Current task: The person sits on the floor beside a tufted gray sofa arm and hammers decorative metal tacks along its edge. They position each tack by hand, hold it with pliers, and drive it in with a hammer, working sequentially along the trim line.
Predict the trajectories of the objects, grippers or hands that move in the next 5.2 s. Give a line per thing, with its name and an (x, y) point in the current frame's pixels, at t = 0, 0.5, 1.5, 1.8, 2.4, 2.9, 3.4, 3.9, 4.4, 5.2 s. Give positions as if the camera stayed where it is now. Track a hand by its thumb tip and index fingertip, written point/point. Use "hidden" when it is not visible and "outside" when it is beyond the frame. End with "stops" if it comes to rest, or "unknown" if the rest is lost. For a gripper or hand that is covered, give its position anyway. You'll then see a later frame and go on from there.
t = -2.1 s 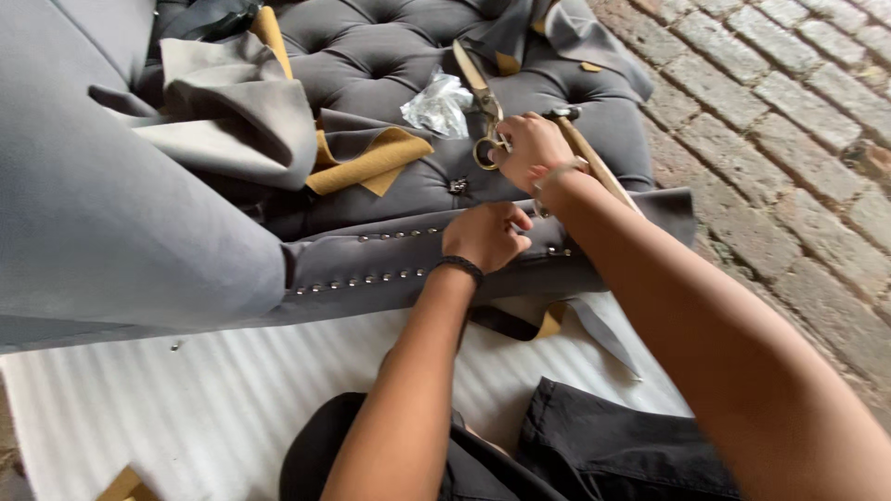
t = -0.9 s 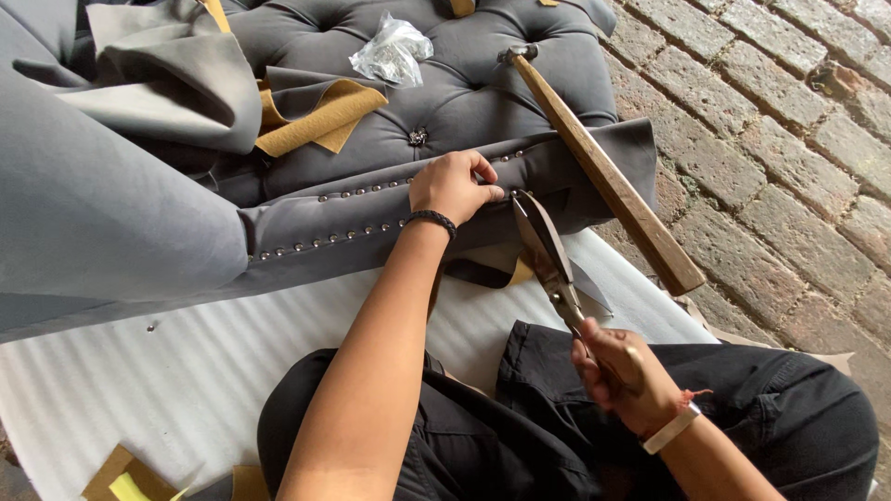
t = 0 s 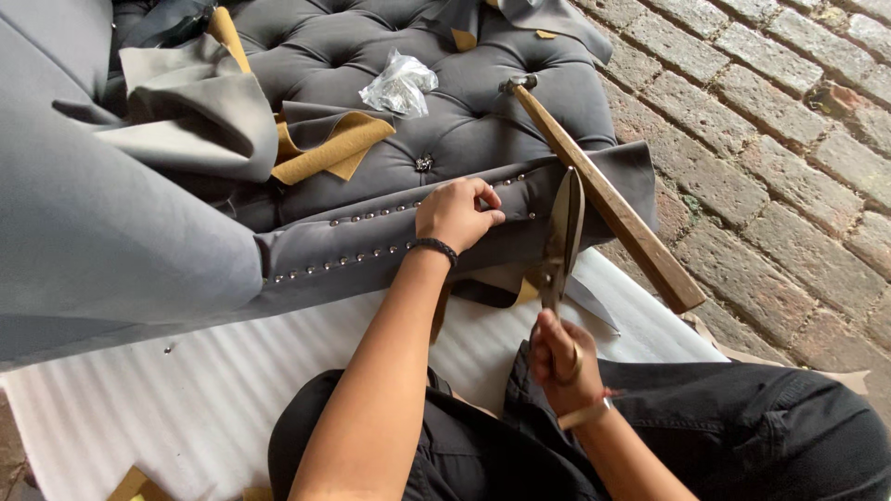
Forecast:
brass-handled scissors: (555, 278) (541, 319) (475, 93) stops
wooden-handled hammer: (601, 192) (601, 192) (601, 192) (601, 192) (601, 192) (594, 187) (623, 249) (602, 324) (603, 346) (642, 316)
silver dome tack: (500, 197) (485, 180) hidden hidden hidden hidden hidden hidden hidden hidden
silver dome tack: hidden hidden hidden (423, 160) (479, 186) (491, 200) (501, 212) (511, 224) (517, 213) hidden
left hand: (500, 218)/(491, 205) (480, 174)/(485, 173) (344, 147)/(357, 142) (365, 154)/(378, 150) (470, 189)/(471, 180) (498, 226)/(497, 216) (505, 225)/(504, 218) (501, 221)/(502, 216) (512, 219)/(512, 206) (536, 282)/(531, 281)
right hand: (546, 312)/(540, 341) (545, 366)/(549, 388) (438, 166)/(439, 148) (429, 157)/(432, 153) (482, 189)/(475, 189) (613, 231)/(630, 210) (631, 383)/(622, 336) (629, 445)/(618, 414) (628, 454)/(625, 414) (639, 430)/(639, 405)

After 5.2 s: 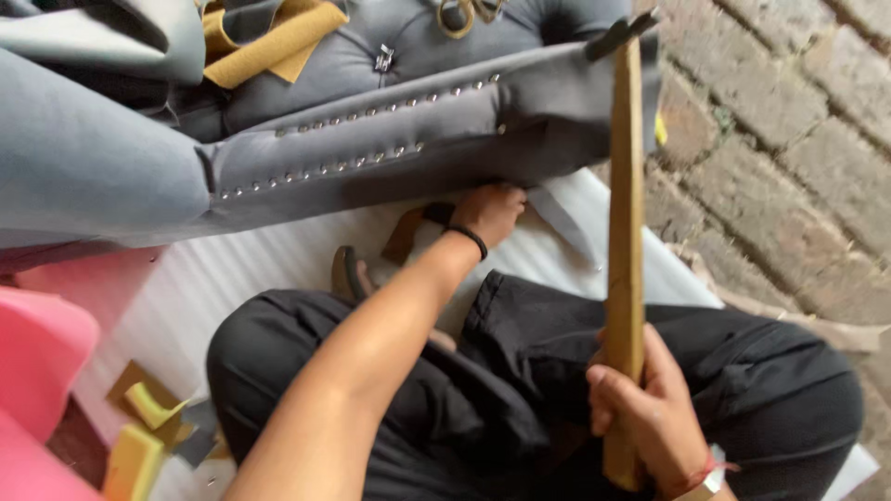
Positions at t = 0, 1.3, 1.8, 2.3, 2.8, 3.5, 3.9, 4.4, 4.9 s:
wooden-handled hammer: (625, 250) (593, 63) (625, 112) (579, 133) (589, 198) (575, 267) (558, 290) (560, 295) (573, 296)
silver dome tack: hidden (527, 197) (540, 224) (509, 170) (483, 125) (488, 123) (483, 121) hidden hidden
left hand: (524, 206)/(521, 205) (532, 188)/(534, 191) (537, 223)/(543, 209) (474, 116)/(476, 109) (479, 126)/(478, 115) (493, 122)/(487, 114) (499, 125)/(492, 107) (498, 127)/(498, 112) (499, 131)/(482, 93)
right hand: (594, 370)/(602, 345) (542, 192)/(556, 171) (551, 208)/(571, 186) (546, 235)/(556, 213) (579, 324)/(579, 292) (584, 377)/(589, 340) (592, 360)/(592, 335) (606, 356)/(596, 348) (613, 351)/(607, 350)

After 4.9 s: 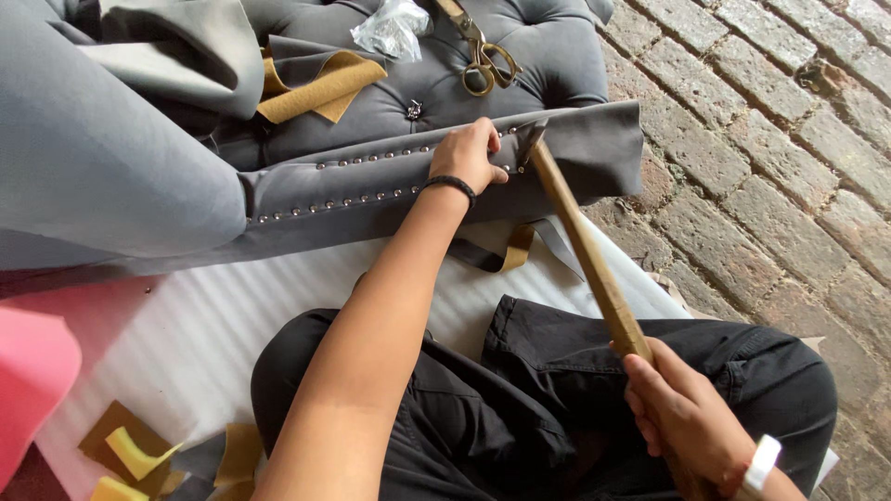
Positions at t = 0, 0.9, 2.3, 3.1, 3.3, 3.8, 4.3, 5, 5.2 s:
wooden-handled hammer: (608, 299) (604, 302) (578, 185) (561, 169) (556, 168) (552, 171) (568, 148) (584, 154) (572, 152)
silver dome tack: hidden hidden hidden hidden (400, 111) (400, 105) (526, 239) (542, 253) (531, 239)
left hand: (505, 178)/(492, 147) (475, 184)/(475, 154) (405, 119)/(403, 100) (401, 109)/(398, 109) (392, 101)/(391, 105) (392, 99)/(393, 99) (518, 232)/(519, 232) (547, 254)/(544, 244) (545, 260)/(544, 245)
right hand: (623, 358)/(613, 361) (626, 360)/(633, 337) (573, 278)/(566, 260) (544, 259)/(542, 255) (541, 259)/(539, 255) (538, 260)/(538, 257) (544, 247)/(550, 231) stops

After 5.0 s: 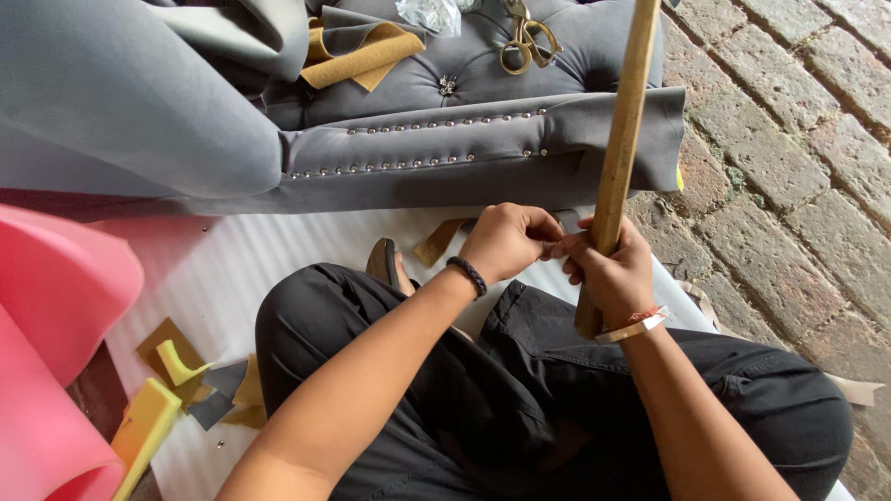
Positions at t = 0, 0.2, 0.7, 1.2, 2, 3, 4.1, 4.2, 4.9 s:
wooden-handled hammer: (621, 146) (609, 143) (623, 166) (604, 201) (602, 301) (645, 307) (684, 307) (716, 264) (638, 324)
silver dome tack: (558, 246) (550, 229) (530, 190) (512, 155) stops
left hand: (564, 248)/(563, 237) (559, 253)/(562, 238) (504, 144)/(503, 140) (505, 161)/(507, 153) (522, 160)/(516, 147) (523, 167)/(514, 141) (495, 140)/(494, 127) stops
right hand: (572, 238)/(586, 227) (568, 242)/(579, 225) (571, 242)/(582, 230) (575, 289)/(577, 264) (621, 361)/(614, 359) (663, 358)/(649, 362) (711, 343)/(703, 380) (747, 313)/(712, 339) (670, 358)/(672, 398)

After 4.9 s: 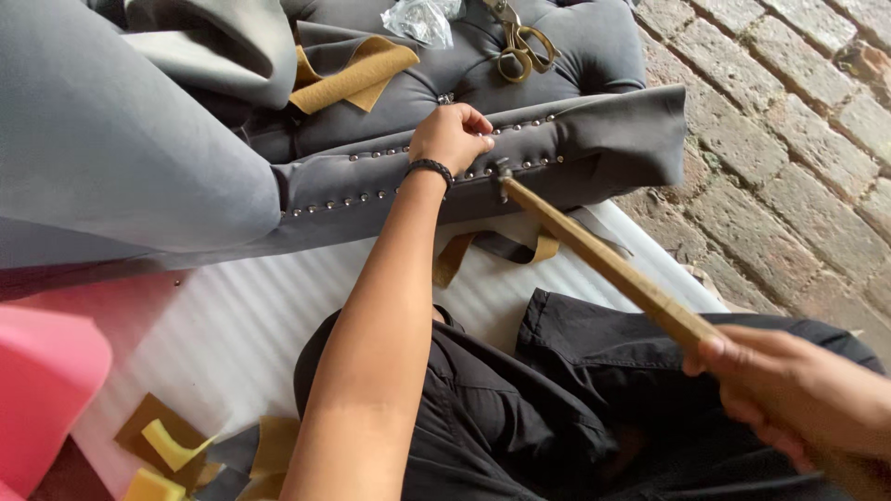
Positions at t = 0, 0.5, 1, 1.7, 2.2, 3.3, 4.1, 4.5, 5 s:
wooden-handled hammer: (663, 309) (709, 218) (646, 292) (570, 230) (558, 221) (570, 214) (569, 219) (584, 234) (633, 269)
left hand: (492, 143)/(485, 132) (490, 142)/(483, 131) (486, 142)/(478, 129) (441, 97)/(436, 93) (429, 94)/(431, 95) (443, 154)/(445, 150) (493, 160)/(489, 152) (490, 162)/(490, 154) (495, 157)/(489, 158)
right hand: (704, 337)/(706, 373) (754, 276)/(710, 300) (689, 346)/(668, 360) (556, 267)/(551, 258) (545, 255)/(542, 245) (553, 241)/(556, 248) (554, 254)/(558, 255) (573, 270)/(569, 261) (632, 319)/(624, 304)

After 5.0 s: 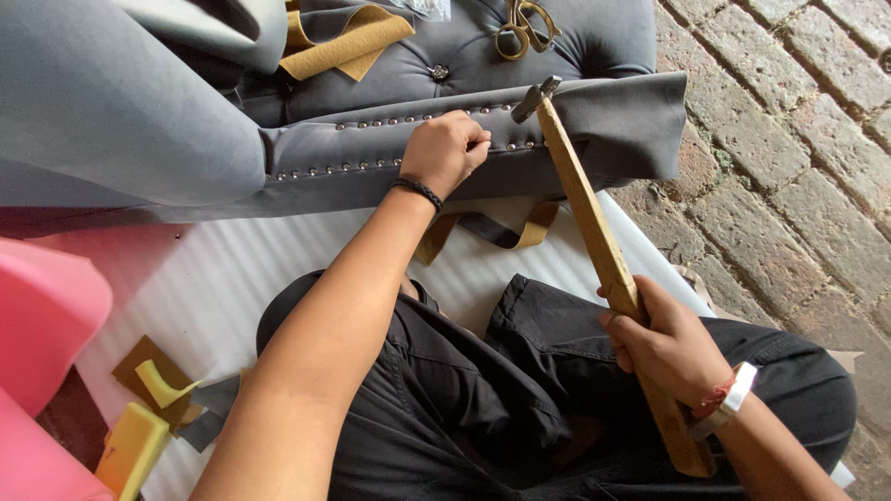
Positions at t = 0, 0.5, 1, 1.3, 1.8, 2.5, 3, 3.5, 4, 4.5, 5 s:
wooden-handled hammer: (613, 267) (612, 279) (603, 272) (603, 283) (617, 285) (616, 237) (614, 294) (612, 249) (574, 276) (500, 114) outside
left hand: (487, 140)/(481, 141) (493, 146)/(490, 136) (499, 149)/(493, 137) (500, 151)/(493, 138) (492, 154)/(489, 135) (461, 123)/(467, 120) (460, 122)/(466, 119) (464, 125)/(466, 122) (263, 197)/(262, 184) (289, 393)/(258, 375) (287, 410)/(255, 396)
right hand: (604, 317)/(600, 302) (606, 315)/(608, 308) (603, 294)/(611, 309) (598, 296)/(612, 313) (604, 294)/(616, 307) (607, 298)/(615, 303) (591, 304)/(610, 310) (603, 297)/(620, 298) (556, 302)/(568, 299) (495, 155)/(529, 131) outside

